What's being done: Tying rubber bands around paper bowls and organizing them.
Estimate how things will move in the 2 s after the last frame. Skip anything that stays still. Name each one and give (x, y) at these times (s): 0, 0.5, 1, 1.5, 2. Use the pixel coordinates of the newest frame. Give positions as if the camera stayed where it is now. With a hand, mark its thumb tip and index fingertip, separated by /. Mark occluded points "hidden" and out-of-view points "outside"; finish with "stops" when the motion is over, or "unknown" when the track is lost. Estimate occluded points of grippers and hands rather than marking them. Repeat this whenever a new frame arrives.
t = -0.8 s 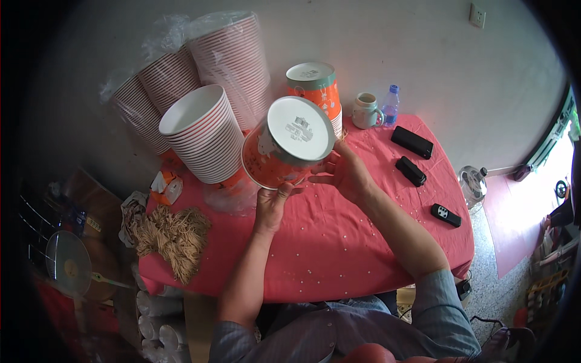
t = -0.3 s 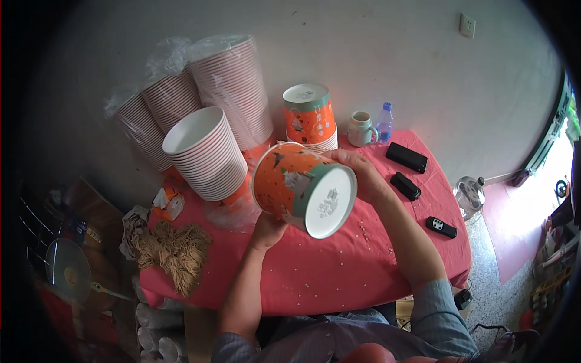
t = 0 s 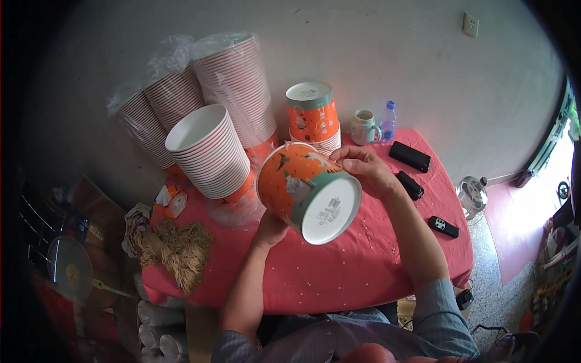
orange paper bowl with green band: (309, 191) (314, 164) (322, 79) (314, 102) (315, 106)
left hand: (297, 212)/(297, 199) (296, 204)/(299, 198) (311, 212)/(307, 200) (313, 213)/(310, 204) (312, 213)/(311, 205)
right hand: (345, 162)/(334, 157) (357, 145)/(347, 133) (350, 51)/(348, 61) (332, 73)/(335, 85) (332, 78)/(335, 89)

